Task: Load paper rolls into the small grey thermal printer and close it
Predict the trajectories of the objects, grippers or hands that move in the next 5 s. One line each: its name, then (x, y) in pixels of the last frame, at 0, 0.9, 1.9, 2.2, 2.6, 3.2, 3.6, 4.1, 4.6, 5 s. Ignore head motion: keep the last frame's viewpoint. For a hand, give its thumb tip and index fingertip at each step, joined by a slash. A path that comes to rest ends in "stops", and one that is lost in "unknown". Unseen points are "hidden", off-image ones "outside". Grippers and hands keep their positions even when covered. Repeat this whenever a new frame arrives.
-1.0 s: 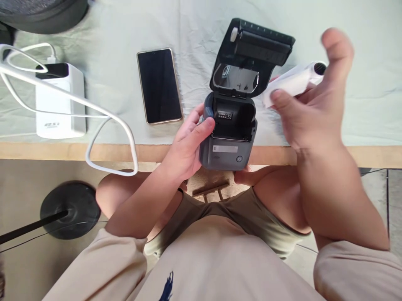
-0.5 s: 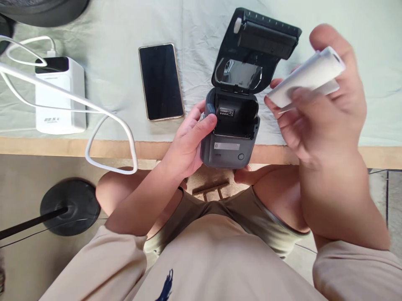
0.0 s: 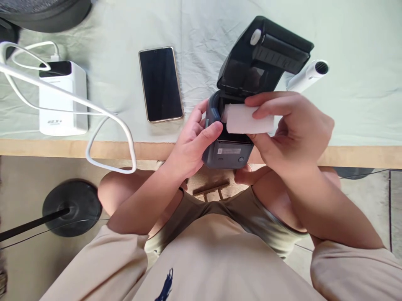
thick white paper roll with small core: (249, 119) (236, 124) hidden hidden hidden hidden (230, 118) (236, 129) (299, 95) (276, 100)
left hand: (223, 114)/(217, 100) (222, 117)/(218, 103) (229, 145)/(219, 108) (234, 134)/(218, 103) (221, 107)/(225, 107) (210, 105)/(219, 114) (227, 117)/(225, 114) (232, 122)/(230, 112) (226, 110)/(225, 112) (225, 111)/(225, 112)
right hand: (246, 120)/(246, 122) (236, 125)/(247, 134) (289, 100)/(289, 70) (233, 138)/(235, 95) (243, 122)/(233, 95) (240, 138)/(245, 98) (275, 96)/(282, 111) (246, 140)/(237, 122) (260, 110)/(274, 93) (300, 91)/(333, 53)

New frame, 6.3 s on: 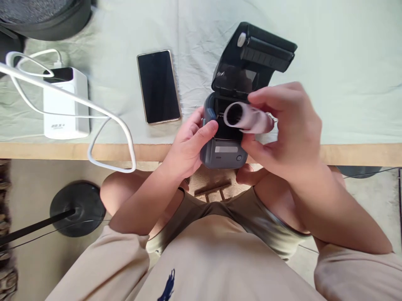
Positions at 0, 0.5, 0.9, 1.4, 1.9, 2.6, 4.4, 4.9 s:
thin white paper roll with wide black core: (248, 118) (228, 125) (226, 124) hidden hidden hidden (344, 70) (336, 75)
left hand: (219, 113)/(222, 110) (215, 113)/(203, 93) (226, 134)/(204, 94) (227, 143)/(203, 94) (228, 125)/(222, 111) (190, 104)/(208, 114) unknown
right hand: (251, 133)/(241, 103) (226, 143)/(222, 148) (258, 125)/(254, 100) (282, 106)/(300, 36) (226, 146)/(233, 93) (233, 147)/(231, 89) (326, 76)/(343, 65) (265, 110)/(288, 82)

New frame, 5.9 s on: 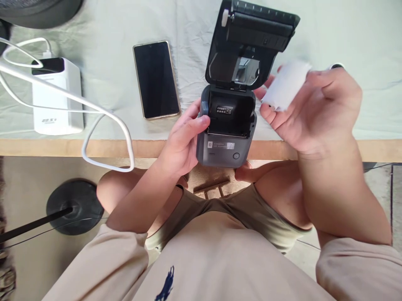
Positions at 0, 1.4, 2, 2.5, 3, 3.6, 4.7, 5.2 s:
thick white paper roll with small core: (286, 86) hidden (239, 119) (228, 121) hidden hidden hidden (237, 118)
left hand: (211, 110)/(217, 103) (215, 112)/(214, 99) (232, 127)/(216, 91) (228, 131)/(212, 96) (225, 143)/(213, 94) (231, 122)/(220, 106) (201, 105)/(206, 111) (218, 117)/(226, 98)

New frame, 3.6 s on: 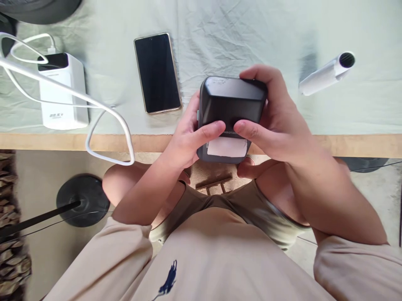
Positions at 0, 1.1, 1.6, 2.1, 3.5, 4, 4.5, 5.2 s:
thick white paper roll with small core: hidden hidden (238, 111) (247, 114) (269, 79) stops
thin white paper roll with wide black core: (327, 74) (327, 74) (327, 74) (327, 74) (326, 70) (357, 57) (313, 76) (222, 110)
left hand: (232, 113)/(221, 98) (202, 98)/(207, 104) (219, 109)/(227, 91) (225, 109)/(227, 92) (213, 103)/(223, 95) (217, 104)/(221, 95) (221, 109)/(220, 90) (226, 114)/(220, 91)
right hand: (235, 130)/(234, 80) (256, 104)/(281, 65) (256, 95)/(252, 100) (255, 129)/(250, 100) (306, 92)/(321, 56) (348, 64)/(348, 51) (271, 110)/(311, 44) (222, 140)/(222, 132)

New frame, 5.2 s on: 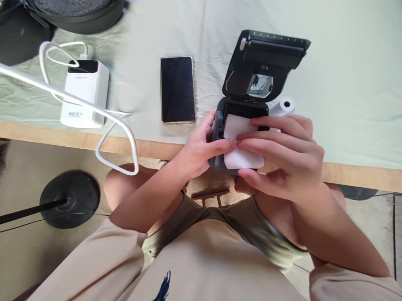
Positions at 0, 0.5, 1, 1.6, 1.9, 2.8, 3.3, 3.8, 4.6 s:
small grey thermal printer: (240, 135) (246, 135) (244, 142) (244, 143) (242, 134) (241, 134) stops
thin white paper roll with wide black core: (240, 131) hidden hidden hidden hidden hidden (334, 95) (326, 102) (326, 102)
left hand: (245, 136)/(237, 113) (243, 148)/(234, 112) (247, 139)/(239, 119) (223, 108)/(239, 114) (218, 107)/(232, 114) (231, 113)/(238, 111) (228, 110)/(235, 114) unknown
right hand: (237, 158)/(237, 150) (262, 138)/(268, 103) unknown

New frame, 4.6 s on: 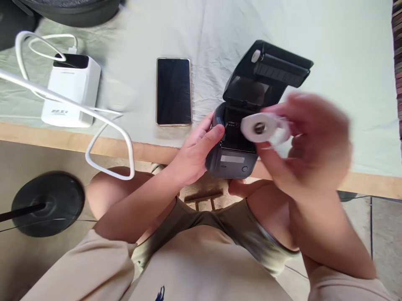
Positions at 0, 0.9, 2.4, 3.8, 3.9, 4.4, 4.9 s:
thick white paper roll with small core: hidden (246, 139) hidden (381, 130) (330, 109) (278, 121) (278, 121)
thin white paper roll with wide black core: (316, 113) (316, 113) (316, 113) (316, 113) (316, 113) (316, 113) (327, 101)
left hand: (230, 119)/(236, 116) (233, 124)/(232, 120) (218, 127)/(222, 130) (229, 125)/(229, 122) stops

